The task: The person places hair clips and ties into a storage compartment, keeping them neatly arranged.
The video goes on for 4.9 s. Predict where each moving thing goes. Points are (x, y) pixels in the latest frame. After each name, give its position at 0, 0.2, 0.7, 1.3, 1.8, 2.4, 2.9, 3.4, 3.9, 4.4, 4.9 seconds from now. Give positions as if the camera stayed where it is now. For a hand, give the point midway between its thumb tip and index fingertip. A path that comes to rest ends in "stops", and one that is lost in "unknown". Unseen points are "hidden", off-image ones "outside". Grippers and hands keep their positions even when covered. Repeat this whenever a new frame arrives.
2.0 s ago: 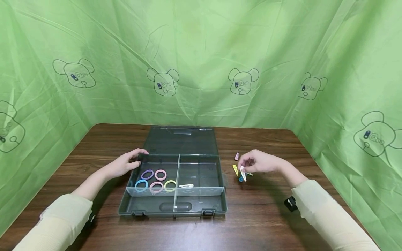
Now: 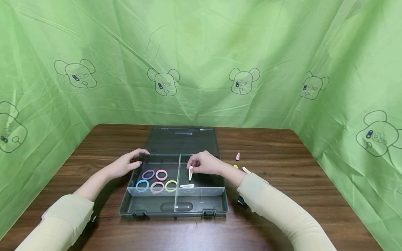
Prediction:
right hand: (189, 170) (187, 172) (189, 176) (188, 178) (189, 180) (189, 181) (188, 181) (197, 168) (216, 165) (236, 165) (241, 167)

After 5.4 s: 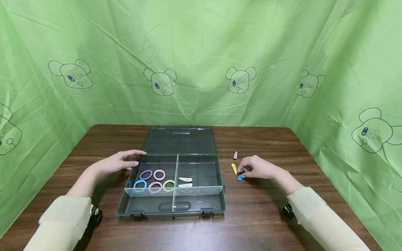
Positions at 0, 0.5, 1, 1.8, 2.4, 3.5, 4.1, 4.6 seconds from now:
blue hair clip: (241, 177) (241, 176) (241, 176) (234, 172) (218, 166) (192, 166) (186, 172) (183, 174)
right hand: (240, 176) (241, 177) (242, 178) (234, 173) (218, 166) (191, 168) (185, 173) (182, 175)

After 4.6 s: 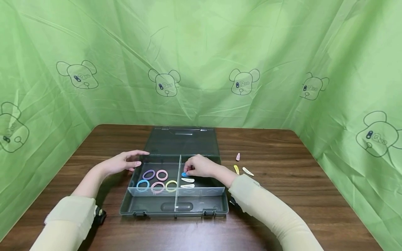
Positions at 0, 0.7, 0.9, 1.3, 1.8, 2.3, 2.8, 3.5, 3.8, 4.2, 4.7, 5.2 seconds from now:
right hand: (184, 175) (186, 174) (189, 173) (198, 170) (216, 164) (236, 163) (247, 162) (247, 165) (246, 167) (245, 171) stops

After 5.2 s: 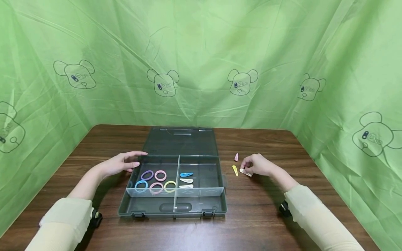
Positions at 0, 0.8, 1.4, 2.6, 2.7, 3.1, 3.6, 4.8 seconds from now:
pale green hair clip: (246, 172) (240, 170) (228, 163) (200, 161) (198, 162) (192, 165) (188, 167) (186, 169)
right hand: (243, 172) (237, 171) (226, 162) (196, 160) (194, 161) (188, 165) (184, 168) (183, 169)

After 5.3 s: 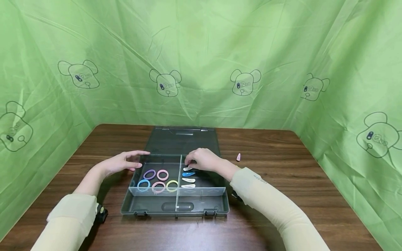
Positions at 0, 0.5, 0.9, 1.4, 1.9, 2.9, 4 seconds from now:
right hand: (186, 167) (191, 167) (195, 168) (193, 171) (196, 168) (229, 157) (236, 158)

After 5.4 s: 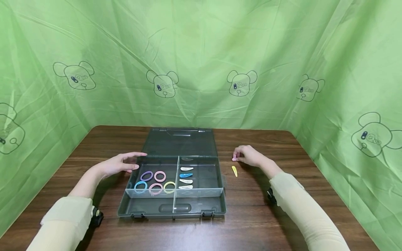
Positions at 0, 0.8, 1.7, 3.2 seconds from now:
pink hair clip: (235, 159) (231, 157) (215, 163) (203, 186)
right hand: (234, 160) (230, 159) (214, 164) (202, 187)

